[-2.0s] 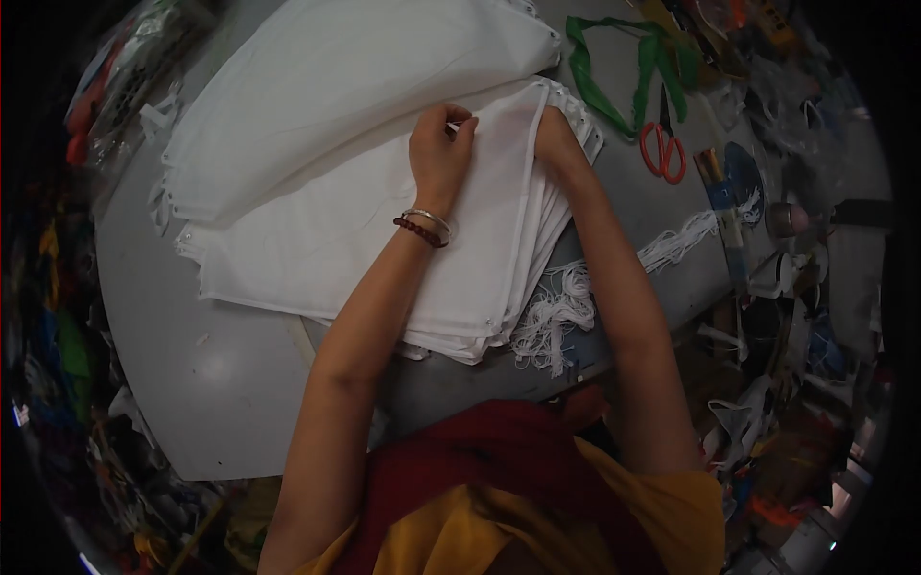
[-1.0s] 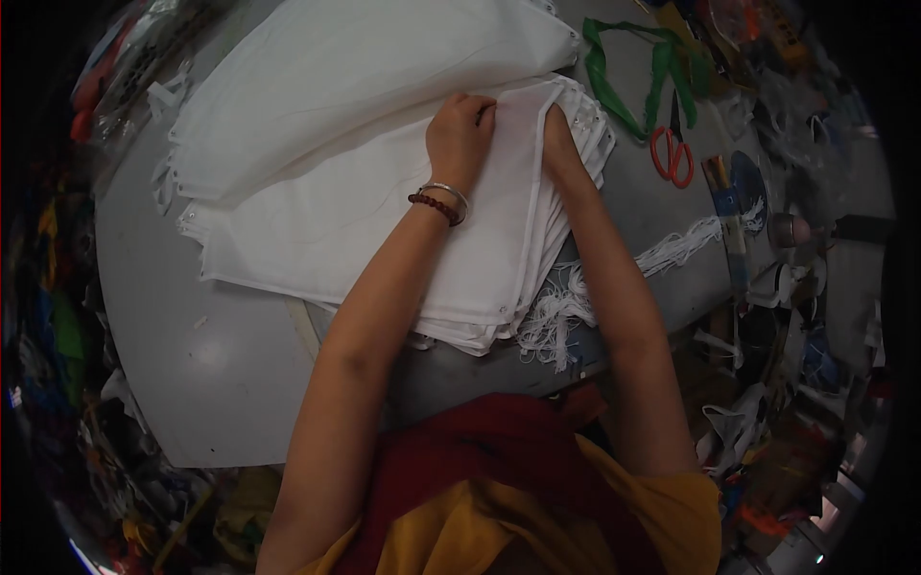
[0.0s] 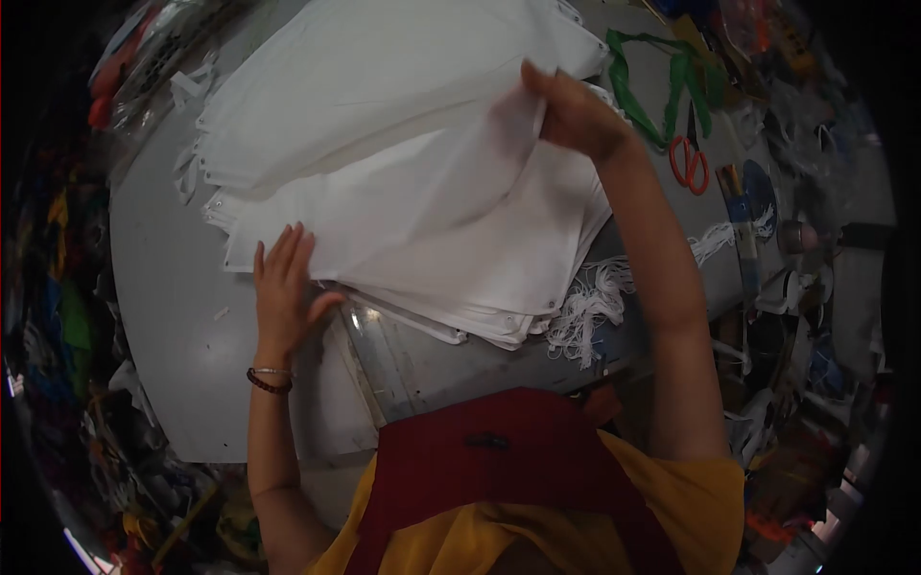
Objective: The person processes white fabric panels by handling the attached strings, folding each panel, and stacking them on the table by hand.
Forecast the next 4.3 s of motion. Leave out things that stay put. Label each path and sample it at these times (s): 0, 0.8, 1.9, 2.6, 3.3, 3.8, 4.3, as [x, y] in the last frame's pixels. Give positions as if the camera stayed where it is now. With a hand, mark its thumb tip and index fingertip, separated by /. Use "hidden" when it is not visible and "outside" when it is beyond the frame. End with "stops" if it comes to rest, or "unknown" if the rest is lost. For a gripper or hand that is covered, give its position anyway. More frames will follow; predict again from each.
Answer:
white fabric panel: [396, 201] [375, 71] [409, 115] stops
thin white string: hidden hidden hidden hidden [676, 252] [670, 263] [605, 328]
left hand: [337, 281]/[313, 238] [211, 134]/[204, 115] [370, 222]/[373, 172] [479, 271]/[495, 258] [484, 271]/[497, 263] [481, 275]/[492, 266] [612, 308]/[639, 311]
right hand: [519, 68]/[488, 90] [521, 55]/[528, 38] [563, 348]/[567, 340] [629, 286]/[631, 281] [677, 255]/[680, 252] [666, 268]/[666, 271] [573, 369]/[580, 368]

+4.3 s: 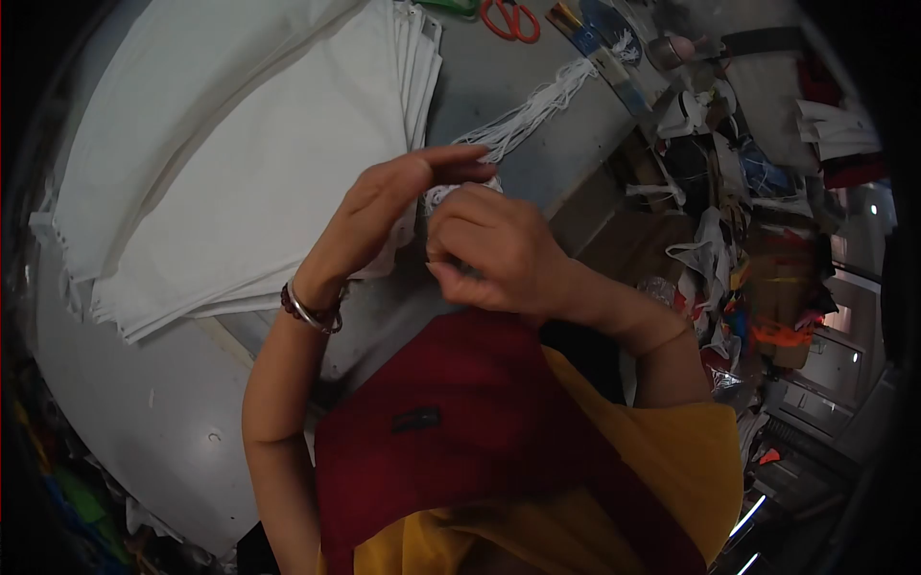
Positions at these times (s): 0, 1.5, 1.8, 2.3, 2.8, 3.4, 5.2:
white fabric panel: [281, 165] [281, 165] [281, 165] [264, 193] [234, 183] [228, 181] [245, 183]
thin white string: [449, 194] [418, 146] [378, 165] hidden hidden hidden [139, 240]
left hand: [427, 162]/[477, 155] [147, 271]/[159, 256] [233, 237]/[239, 228] [343, 244]/[334, 244] [346, 242]/[335, 249] [333, 233]/[328, 231] [153, 233]/[149, 226]
right hand: [440, 257]/[443, 251] [659, 53]/[661, 56] [519, 67]/[509, 55] [436, 169]/[432, 159] [274, 179]/[272, 175] [275, 148]/[277, 144] [187, 254]/[183, 243]

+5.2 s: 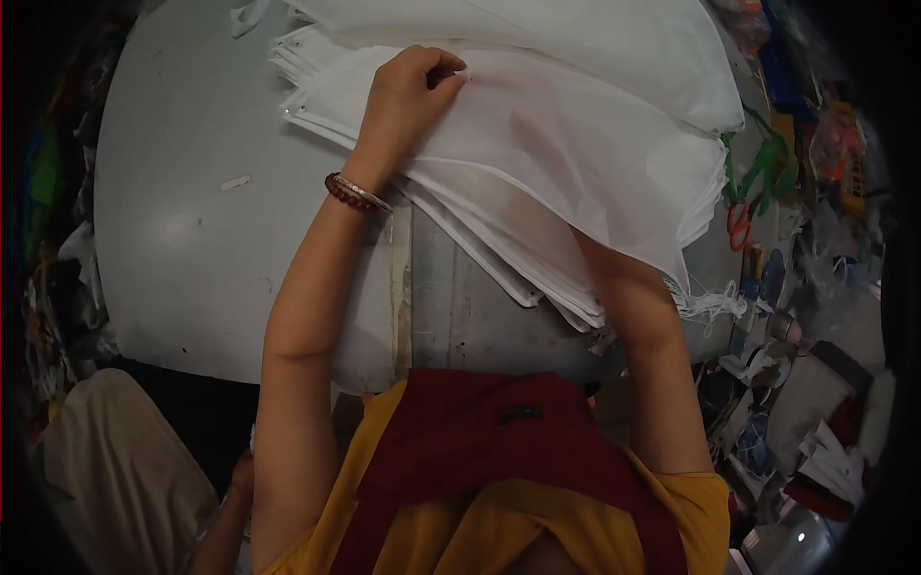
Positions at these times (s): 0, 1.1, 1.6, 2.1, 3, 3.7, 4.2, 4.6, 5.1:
white fabric panel: [532, 137] [522, 135] [548, 153] [502, 153] [494, 158] [521, 150] [514, 5] outside outside
white fabric panel: [511, 218] [511, 218] [511, 218] [511, 218] [511, 218] [511, 218] [511, 218] [511, 218] [542, 176]
thin white string: [463, 75] [317, 63] [473, 49] [675, 103] [672, 100] hidden hidden hidden hidden
left hand: [457, 79]/[455, 67] [301, 52]/[298, 72] [503, 42]/[506, 37] [679, 126]/[681, 123] [682, 132]/[680, 129] [531, 234]/[556, 185] outside [650, 150]/[663, 147] [663, 65]/[691, 69]
right hand: [544, 178]/[531, 154] [646, 300]/[638, 270] [689, 173]/[685, 162] [685, 142]/[680, 134] [695, 141]/[688, 131] [685, 196]/[655, 204] [721, 69]/[698, 50] [715, 183]/[728, 176] [659, 205]/[660, 182]

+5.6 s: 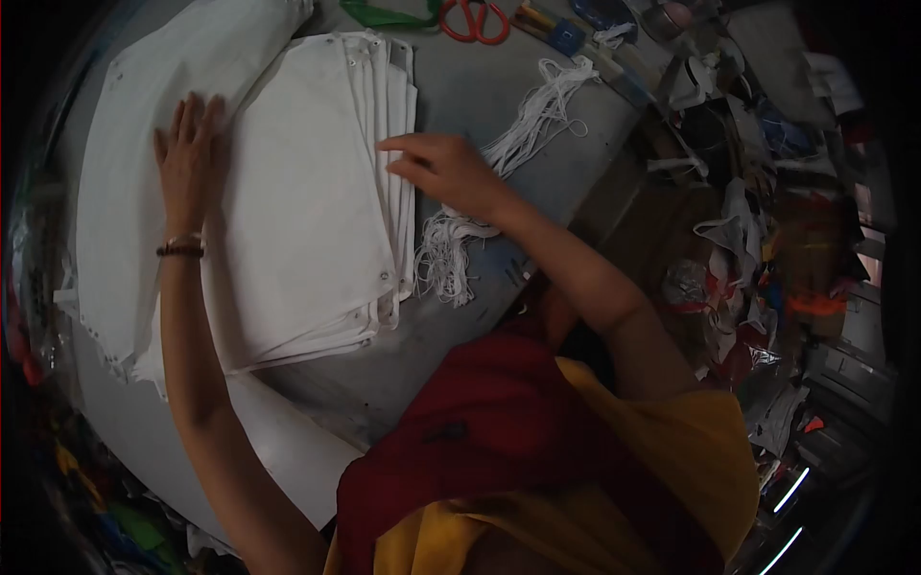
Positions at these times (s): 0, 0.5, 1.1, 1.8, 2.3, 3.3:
white fabric panel: [288, 223] [288, 223] [288, 223] [254, 254] [255, 242] [278, 230]
thin white string: hidden [534, 138] [368, 148] [277, 258] [369, 172] [163, 319]
left hand: [209, 133]/[214, 97] [221, 216]/[220, 190] [227, 309]/[245, 302] [272, 273]/[274, 270] [290, 284]/[289, 280] [168, 319]/[163, 308]
right hand: [394, 169]/[387, 163] [533, 142]/[537, 141] [557, 30]/[554, 29] [296, 269]/[290, 263] [381, 95]/[377, 99] [312, 278]/[289, 269]

